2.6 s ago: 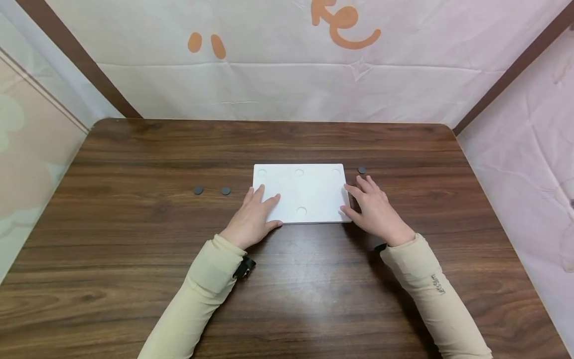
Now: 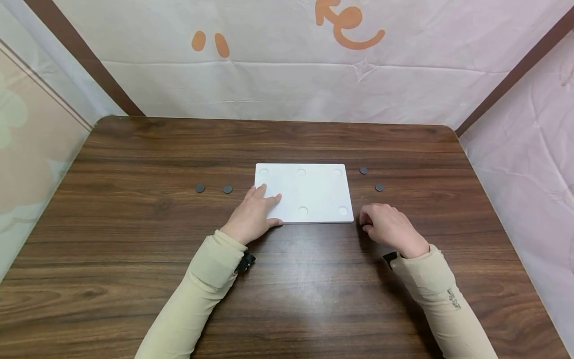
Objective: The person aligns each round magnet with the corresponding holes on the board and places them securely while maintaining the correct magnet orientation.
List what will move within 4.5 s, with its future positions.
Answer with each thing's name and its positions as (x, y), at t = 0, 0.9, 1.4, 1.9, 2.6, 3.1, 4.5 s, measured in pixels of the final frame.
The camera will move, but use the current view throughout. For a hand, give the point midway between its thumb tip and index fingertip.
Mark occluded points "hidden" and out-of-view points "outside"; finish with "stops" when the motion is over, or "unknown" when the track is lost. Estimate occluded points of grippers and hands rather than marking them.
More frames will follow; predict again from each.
dark gray round magnet: hidden (354, 209) (345, 208) stops
right hand: (353, 226) (342, 211) (336, 207) (333, 209) stops

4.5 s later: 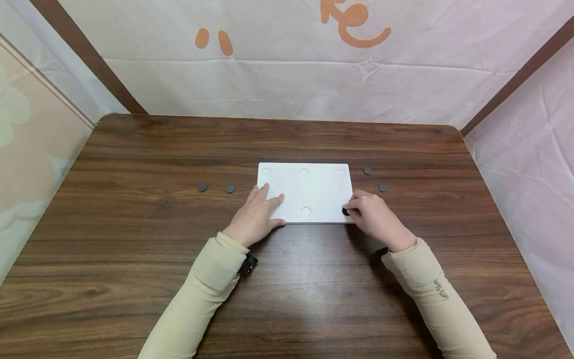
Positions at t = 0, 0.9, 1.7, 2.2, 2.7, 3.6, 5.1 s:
dark gray round magnet: (383, 187) hidden hidden hidden hidden hidden (372, 184)
right hand: (335, 210) (343, 199) (359, 194) (365, 194) (368, 193) (372, 191) (358, 186)

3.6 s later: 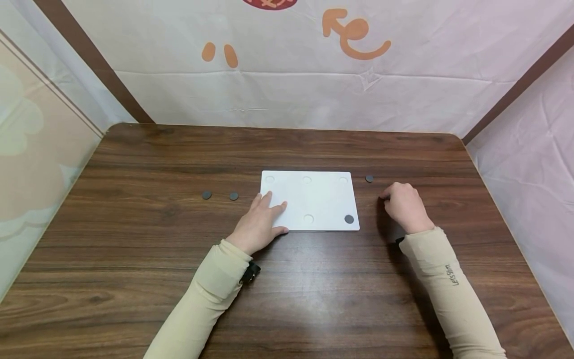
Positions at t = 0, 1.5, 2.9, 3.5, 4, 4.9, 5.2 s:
dark gray round magnet: hidden (374, 190) (350, 180) (343, 180) stops
right hand: (374, 198) (360, 193) (337, 182) (331, 181) stops

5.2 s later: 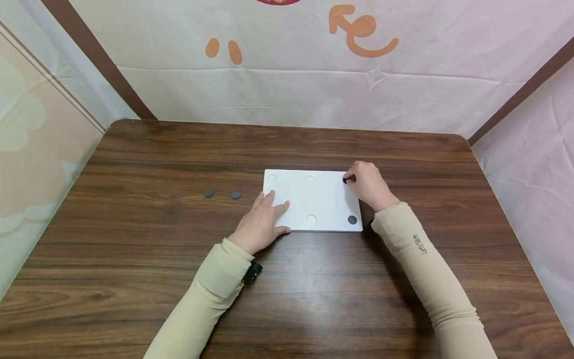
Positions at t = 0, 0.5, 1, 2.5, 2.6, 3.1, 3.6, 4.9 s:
dark gray round magnet: (372, 179) (372, 179) (372, 179) (372, 179) (370, 179) (373, 179) (369, 177) (344, 175)
right hand: (335, 179) (336, 180) (346, 179) (358, 180) (358, 180) (361, 179) (356, 178) (331, 176)

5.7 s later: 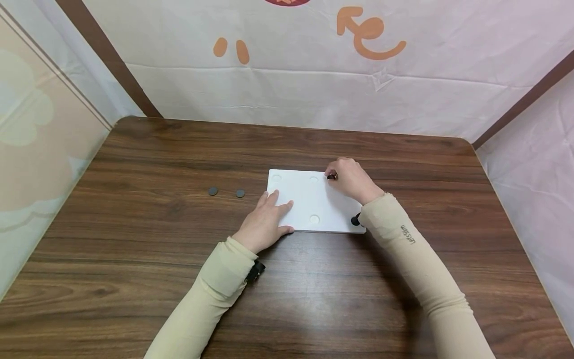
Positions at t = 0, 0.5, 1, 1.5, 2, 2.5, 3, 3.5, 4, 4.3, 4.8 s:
dark gray round magnet: (331, 177) (323, 178) (316, 178) stops
right hand: (318, 178) (310, 179) (302, 180) (301, 180) (301, 180) (301, 186) (306, 193) (315, 202) (325, 207) (330, 212) (338, 219)

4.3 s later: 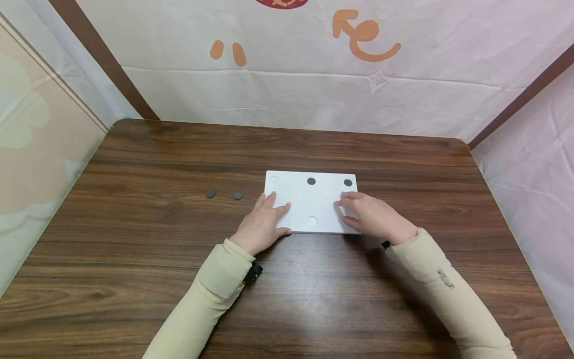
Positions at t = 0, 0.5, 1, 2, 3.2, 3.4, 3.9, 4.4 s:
right hand: (328, 213) (335, 220) stops

